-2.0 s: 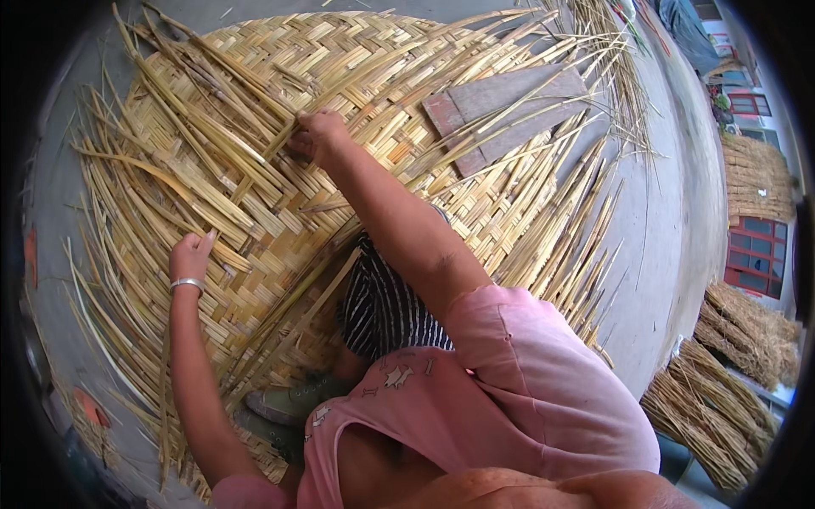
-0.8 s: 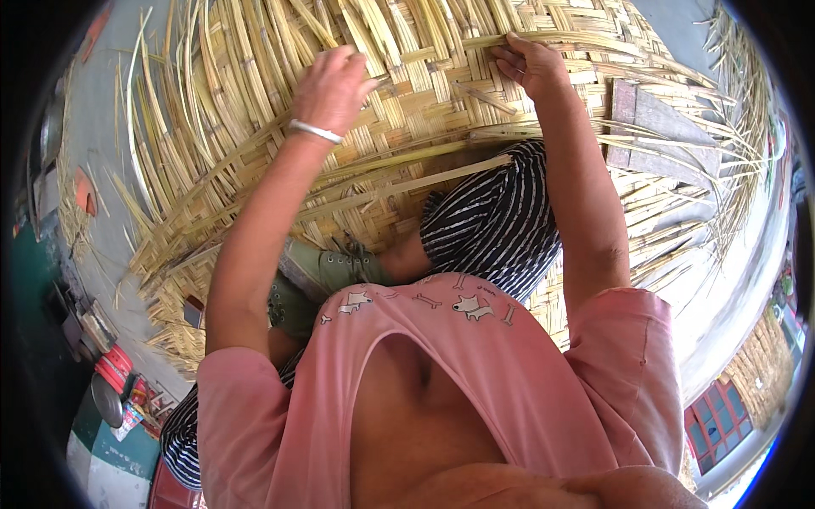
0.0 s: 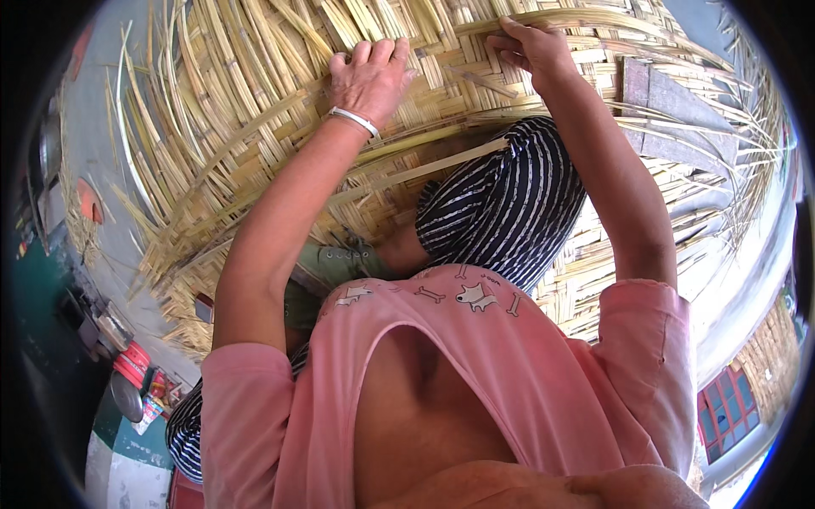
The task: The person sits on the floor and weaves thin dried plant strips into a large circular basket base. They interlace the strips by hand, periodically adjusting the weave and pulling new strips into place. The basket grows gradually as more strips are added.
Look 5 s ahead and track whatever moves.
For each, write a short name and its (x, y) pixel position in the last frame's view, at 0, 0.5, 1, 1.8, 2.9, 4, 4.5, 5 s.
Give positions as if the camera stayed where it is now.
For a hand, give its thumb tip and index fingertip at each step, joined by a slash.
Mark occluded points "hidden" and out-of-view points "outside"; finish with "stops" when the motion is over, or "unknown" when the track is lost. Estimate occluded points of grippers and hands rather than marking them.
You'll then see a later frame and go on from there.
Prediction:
long tapered yellow reed strip: (433, 38) (511, 16) (472, 6) (462, 7) (440, 25) (458, 10) stops
left hand: (410, 76)/(404, 42) (478, 29)/(480, 14) (486, 8)/(468, 15) (474, 4)/(460, 16) (475, 6)/(456, 14) (481, 7)/(465, 11) stops
right hand: (501, 21)/(499, 22) (620, 14)/(611, 10) outside (523, 29)/(520, 20) (533, 21)/(536, 17) (530, 77)/(549, 74) (523, 78)/(543, 71) (503, 65)/(525, 58)

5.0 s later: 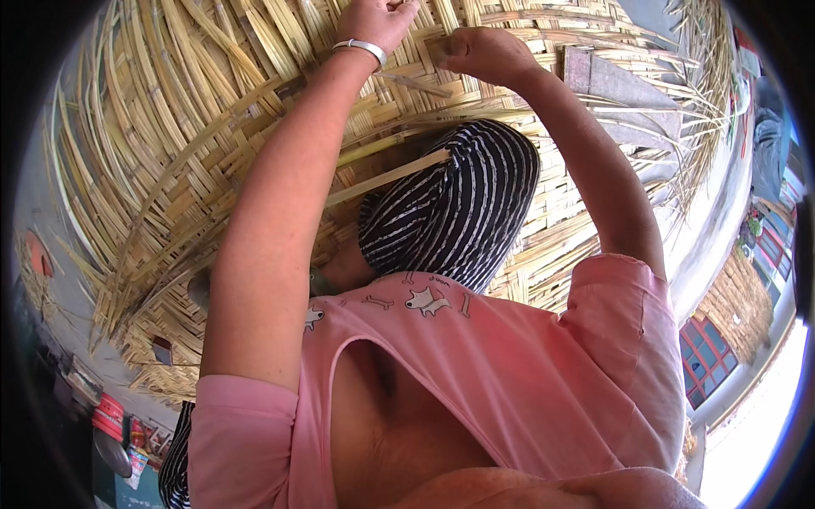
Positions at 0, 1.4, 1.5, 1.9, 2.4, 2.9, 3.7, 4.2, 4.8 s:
right hand: (438, 64)/(461, 54) outside outside outside outside outside outside outside outside

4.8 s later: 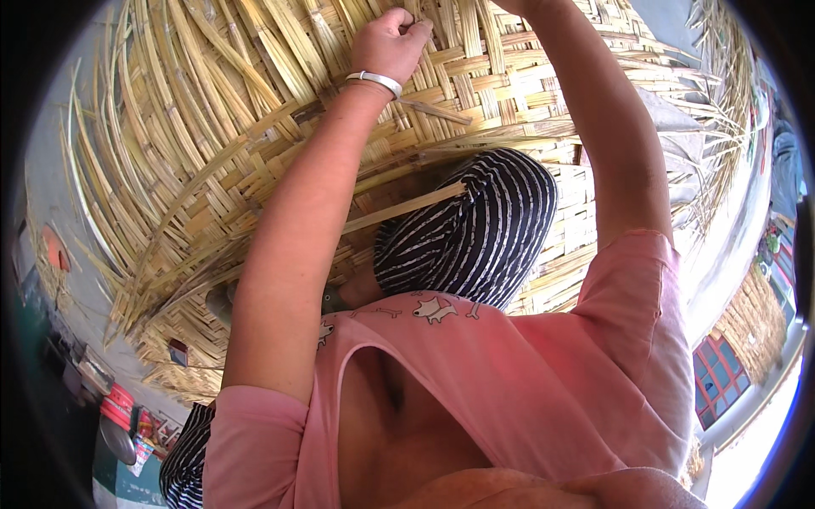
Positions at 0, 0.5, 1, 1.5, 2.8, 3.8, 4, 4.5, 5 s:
long tapered yellow reed strip: (410, 27) (411, 28) (431, 29) (452, 34) (362, 66) (219, 155) (215, 173) (219, 152) (240, 91)
left hand: (425, 24)/(412, 35) (427, 26)/(414, 33) (428, 33)/(428, 22) (422, 43)/(413, 15) (379, 113)/(372, 87) (149, 194)/(166, 175) (134, 190)/(163, 171) (203, 87)/(191, 63) (213, 85)/(201, 89)
right hand: outside outside outside (501, 19)/(504, 15) (496, 50)/(486, 35) (283, 94)/(275, 67) (276, 100)/(266, 75) (264, 119)/(270, 112) (271, 106)/(279, 92)

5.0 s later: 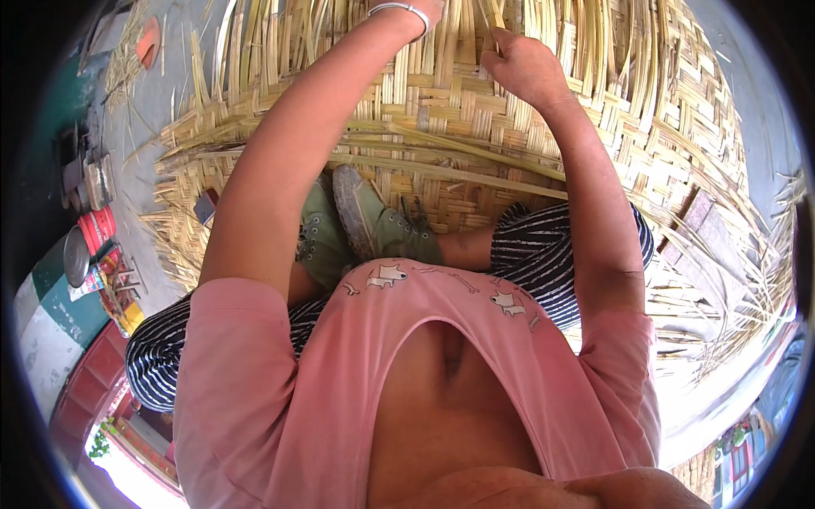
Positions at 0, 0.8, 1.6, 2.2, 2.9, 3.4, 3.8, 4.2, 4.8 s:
long tapered yellow reed strip: (492, 25) (511, 29) (522, 12) (522, 14) (520, 9) (528, 4) (524, 2) (524, 9) (441, 16)
left hand: (438, 4)/outside outside outside outside outside outside outside outside outside
right hand: (494, 55)/(498, 51) (499, 46)/(501, 45) (495, 49)/(512, 49) (491, 52)/(503, 52) (494, 30)/(496, 41) (506, 24)/(501, 38) (499, 28)/(493, 37) (510, 16)/(503, 15) (491, 33)/(488, 21)

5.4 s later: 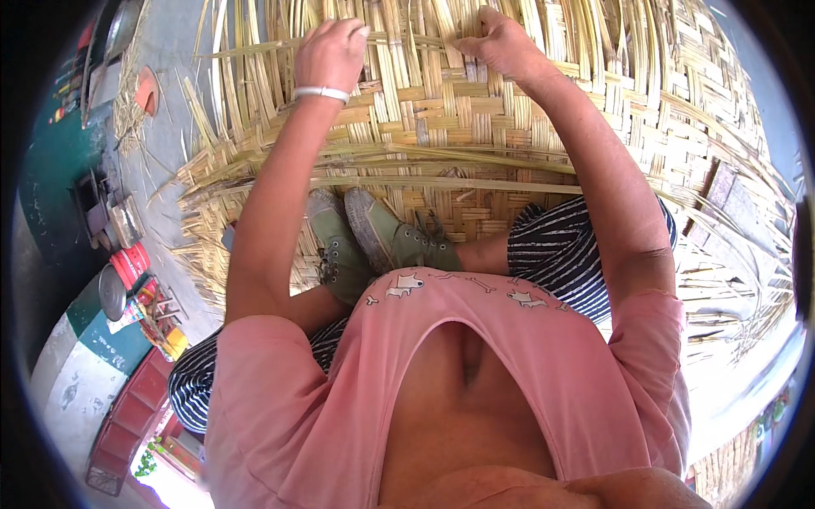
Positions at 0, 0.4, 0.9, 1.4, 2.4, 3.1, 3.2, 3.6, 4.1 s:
long tapered yellow reed strip: (407, 39) (412, 44) (415, 47) (414, 50) (283, 110) (374, 70) (376, 71) (400, 73) (410, 66)
left hand: (370, 31)/(363, 29) (383, 45)/(353, 54) (387, 47)/(367, 58) (394, 58)/(373, 69) (395, 70)/(376, 78) (459, 87)/(448, 47) (476, 88)/(466, 44) (489, 91)/(491, 52) (452, 129)/(438, 89)
right hand: (458, 45)/(467, 31) (449, 25)/(467, 12) (450, 43)/(481, 26) (455, 44)/(492, 24) (464, 51)/(497, 31) (544, 60)/(544, 33) (539, 72)/(541, 42) (509, 77)/(535, 42) (501, 152)/(508, 118)

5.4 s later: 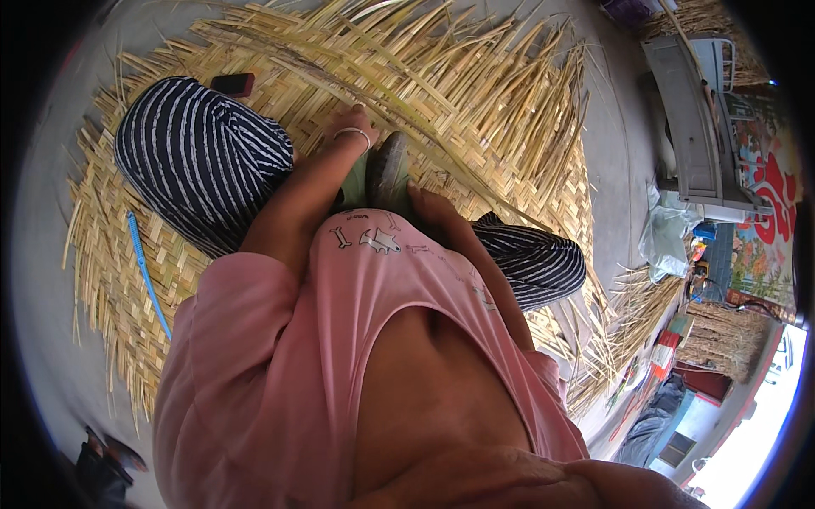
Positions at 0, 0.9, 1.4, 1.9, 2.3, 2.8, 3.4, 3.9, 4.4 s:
pale blunt-ended reed strip: (388, 123) (388, 123) (348, 66) (381, 50) (374, 24) (304, 9) outside outside outside
left hand: (376, 127)/(357, 108) (441, 172)/(434, 161) (417, 125)/(411, 104) (391, 72)/(382, 74) (372, 11)/(375, 17) outside outside outside outside
right hand: (408, 184)/(414, 198) (483, 178)/(485, 179) (462, 88)/(466, 82) (511, 185)/(509, 184) (494, 156)/(486, 168) (503, 161)/(494, 169) (492, 110)/(486, 122) outside outside

